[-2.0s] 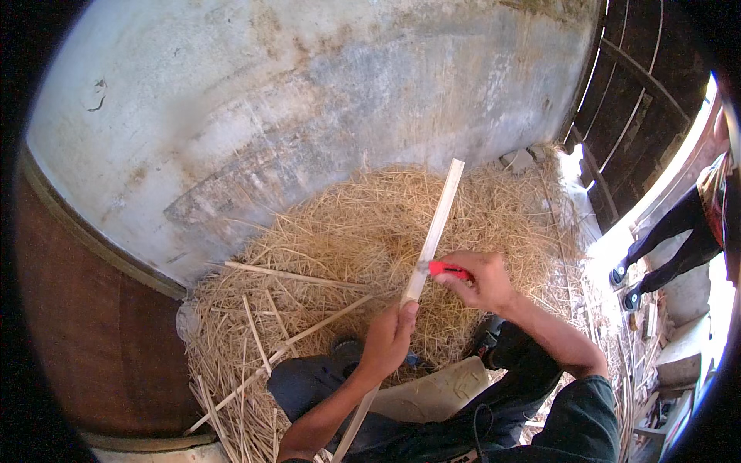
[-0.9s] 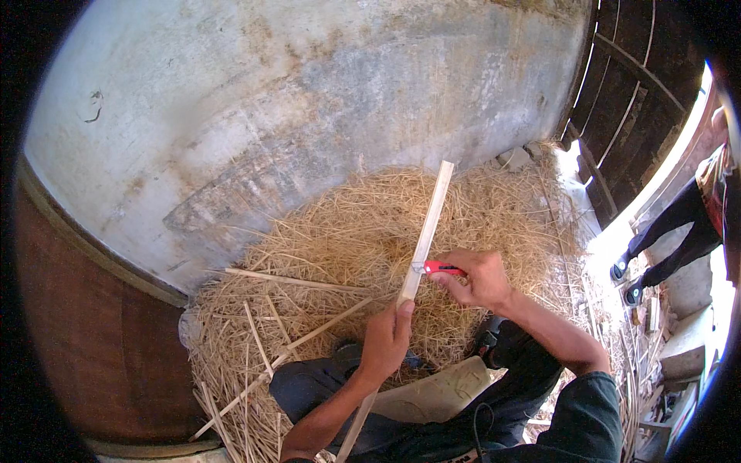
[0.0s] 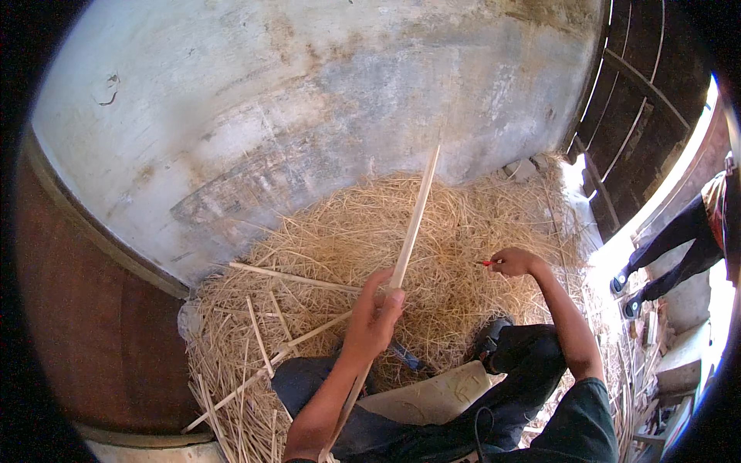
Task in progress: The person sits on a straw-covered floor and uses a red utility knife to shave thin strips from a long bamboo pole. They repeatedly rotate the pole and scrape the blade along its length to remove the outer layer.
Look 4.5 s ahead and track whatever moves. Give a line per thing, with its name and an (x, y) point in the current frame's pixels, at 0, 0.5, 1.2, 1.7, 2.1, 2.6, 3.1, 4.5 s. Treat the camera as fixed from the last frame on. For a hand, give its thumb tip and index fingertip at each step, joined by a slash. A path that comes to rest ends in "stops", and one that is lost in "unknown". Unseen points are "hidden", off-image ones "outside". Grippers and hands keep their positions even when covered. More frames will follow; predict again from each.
long flat bamboo strip: (395, 285) (406, 286) (409, 299) (424, 308) (418, 294) (417, 296) (408, 299) (474, 324)
red utility knife: (492, 263) (488, 230) (438, 285) (519, 199) (439, 287) (458, 249) (490, 223) (582, 214)
left hand: (396, 291)/(397, 274) (395, 287)/(421, 292) (428, 303)/(420, 309) (427, 316)/(419, 336) (418, 301)/(415, 319) (417, 307)/(411, 321) (403, 305)/(406, 328) (371, 406)/(375, 380)
right hand: (489, 270)/(490, 264) (490, 222)/(480, 235) (435, 294)/(433, 280) (513, 199)/(514, 194) (435, 297)/(436, 282) (451, 256)/(451, 243) (484, 226)/(493, 223) (584, 184)/(568, 185)

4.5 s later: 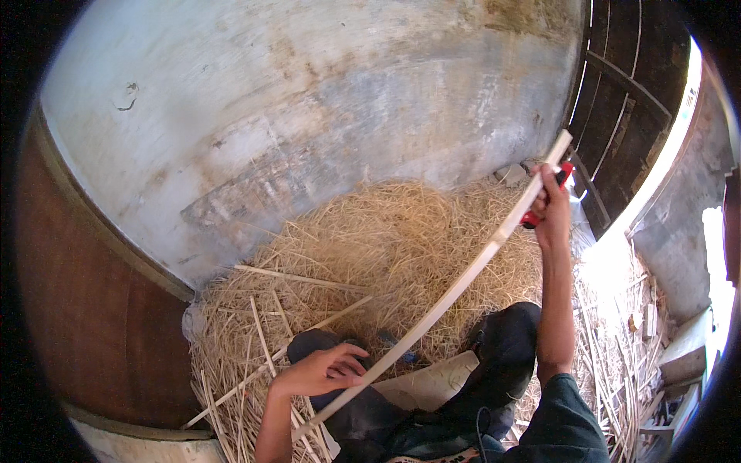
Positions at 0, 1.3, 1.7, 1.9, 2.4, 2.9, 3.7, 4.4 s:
long flat bamboo strip: (452, 295) (491, 183) (542, 192) (531, 186) (504, 189) (513, 196) (517, 217) (516, 217)
red utility knife: (548, 194) (494, 282) (514, 274) (500, 287) (455, 334) stops
left hand: (361, 380)/(366, 357) (413, 326)/(408, 319) (431, 337)/(430, 350) (432, 338)/(432, 355) (428, 341)/(425, 348) (424, 348)/(407, 348) (418, 351)/(401, 347) (416, 352)/(399, 353)
right hand: (546, 167)/(532, 170) (479, 274)/(471, 257) (487, 267)/(484, 252) (487, 287)/(484, 266) (447, 344)/(452, 326) (442, 340)/(444, 325) stops

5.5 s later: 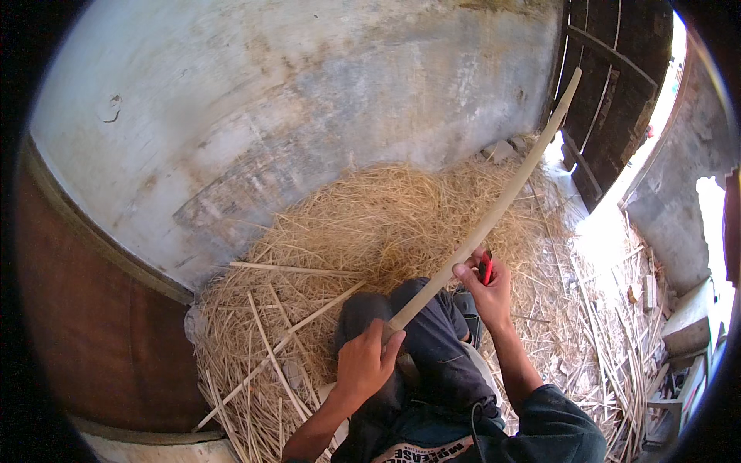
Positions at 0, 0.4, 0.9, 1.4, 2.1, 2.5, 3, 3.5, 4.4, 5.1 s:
long flat bamboo strip: (502, 205) (501, 180) (497, 177) (501, 200) (482, 172) (480, 180) (519, 222) (503, 187) (484, 199) (445, 234)
red utility knife: (485, 269) (458, 292) (436, 311) (477, 269) (427, 320) (438, 300) (444, 305) (450, 310) (471, 263) (500, 184)
left hand: (404, 335)/(385, 335) (425, 325)/(400, 317) (425, 321)/(401, 318) (412, 338)/(395, 348) (423, 327)/(402, 328) (413, 330)/(394, 335) (418, 354)/(401, 357) (420, 333)/(401, 337) (400, 346)/(382, 355) (363, 372)/(350, 380)
right hand: (457, 267)/(458, 255) (443, 301)/(448, 285) (431, 316)/(434, 301) (467, 273)/(472, 261) (421, 329)/(425, 312) (432, 306)/(437, 294) (494, 253)/(485, 252) (436, 319)/(443, 302) (457, 267)/(465, 254) (490, 179)/(495, 174)

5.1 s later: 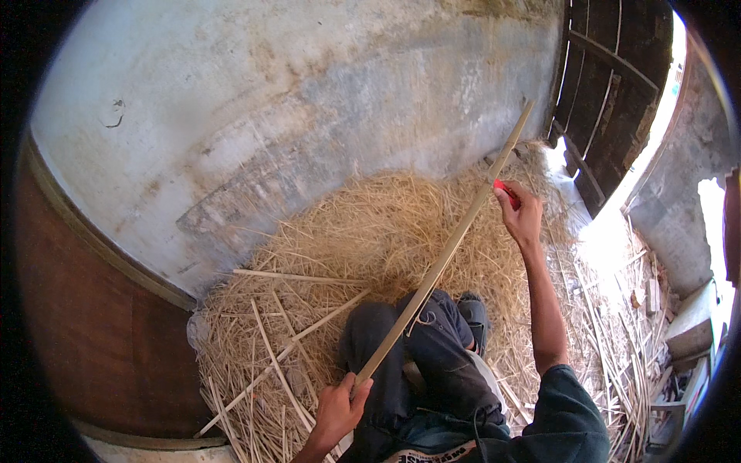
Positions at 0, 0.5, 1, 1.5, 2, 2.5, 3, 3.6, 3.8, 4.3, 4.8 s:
long flat bamboo strip: (453, 243) (445, 243) (404, 231) (424, 234) (446, 244) (412, 237) (407, 178) (518, 175) (515, 170) (451, 176) (454, 170)
red utility knife: (507, 193) (514, 163) (540, 188) (500, 208) (532, 179) (542, 171) (524, 193) (484, 274) (497, 271) (487, 269) (450, 313)
left hand: (370, 381)/(357, 389) (351, 382)/(337, 385) (320, 367)/(305, 370) (329, 364)/(311, 370) (331, 370)/(313, 370) (313, 369)/(298, 369) (336, 349)/(336, 364) (402, 341)/(420, 375) (407, 338)/(423, 376) (391, 321)/(417, 361) (400, 330)/(417, 355)
right hand: (498, 189)/(503, 183) (517, 156)/(507, 164) (548, 167)/(532, 169) (487, 203)/(480, 198) (519, 161)/(516, 168) (524, 169)/(519, 162) (518, 193)/(522, 182) (479, 272)/(450, 264) (482, 270)/(462, 266) (469, 264)/(466, 254) (442, 325)/(444, 305)

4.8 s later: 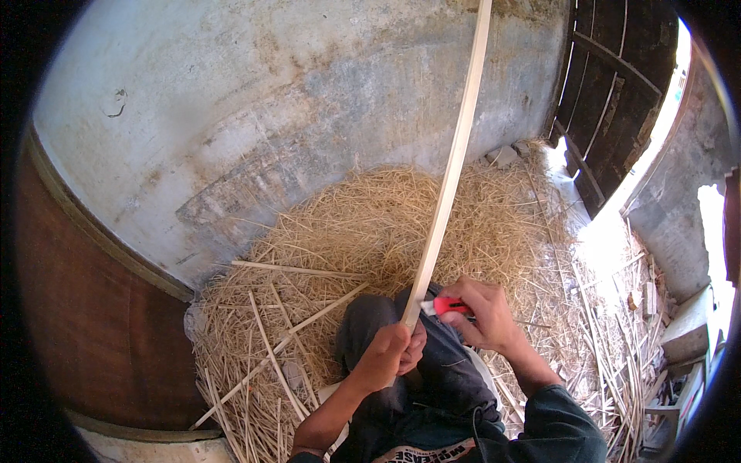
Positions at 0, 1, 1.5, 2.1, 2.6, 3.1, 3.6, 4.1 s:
long flat bamboo strip: (455, 164) (481, 158) (480, 157) (502, 182) (493, 169) (510, 171) (497, 175) (496, 200)
red utility knife: (448, 306) (430, 319) (434, 309) (512, 222) (455, 288) (470, 279) (462, 278) (496, 237)
left hand: (398, 322)/(414, 348) (424, 329)/(414, 327) (415, 328)/(406, 333) (409, 351)/(399, 359) (407, 337)/(398, 346) (404, 349)/(397, 358) (397, 353)/(391, 363) (391, 365)/(387, 374)
right hand: (440, 318)/(442, 298) (432, 327)/(432, 306) (430, 319)/(433, 298) (506, 221)/(508, 215) (442, 299)/(449, 279) (457, 289)/(468, 269) (452, 285)/(460, 267) (490, 240)/(494, 229)

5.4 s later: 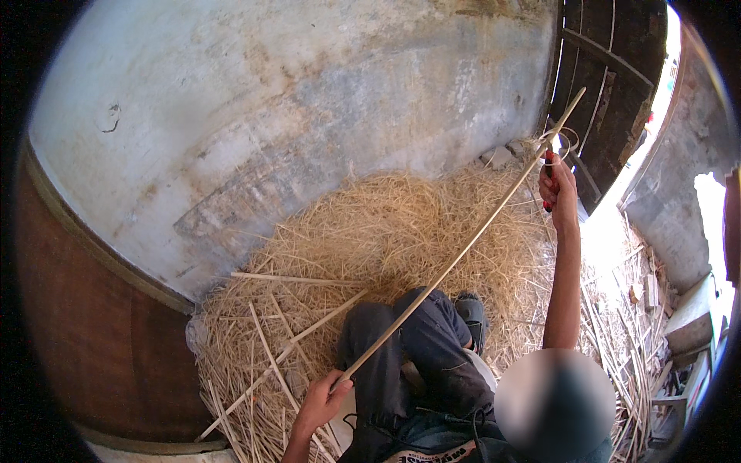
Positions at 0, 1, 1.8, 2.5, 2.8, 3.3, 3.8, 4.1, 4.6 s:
long flat bamboo strip: (477, 237) (441, 189) (479, 170) (511, 190) (516, 188) (493, 177) (487, 179) (507, 213) (488, 175)
red utility knife: (549, 174) (480, 246) (433, 326) (515, 230) (503, 262) (433, 330) (447, 308) (510, 233) (442, 316)
left hand: (351, 380)/(343, 379) (362, 357)/(375, 377) (419, 338)/(424, 332) (421, 364)/(416, 367) (417, 364)/(415, 370) (425, 343)/(416, 344) (419, 346)/(408, 350) (414, 368)/(404, 370) (401, 347)/(397, 351)
right hand: (558, 158)/(541, 156) (481, 253)/(477, 247) (428, 335)/(431, 316) (503, 244)/(506, 232) (495, 264)/(498, 259) (428, 338)/(432, 320) (442, 314)/(448, 296) (503, 236)/(507, 227) (435, 321)/(440, 307)

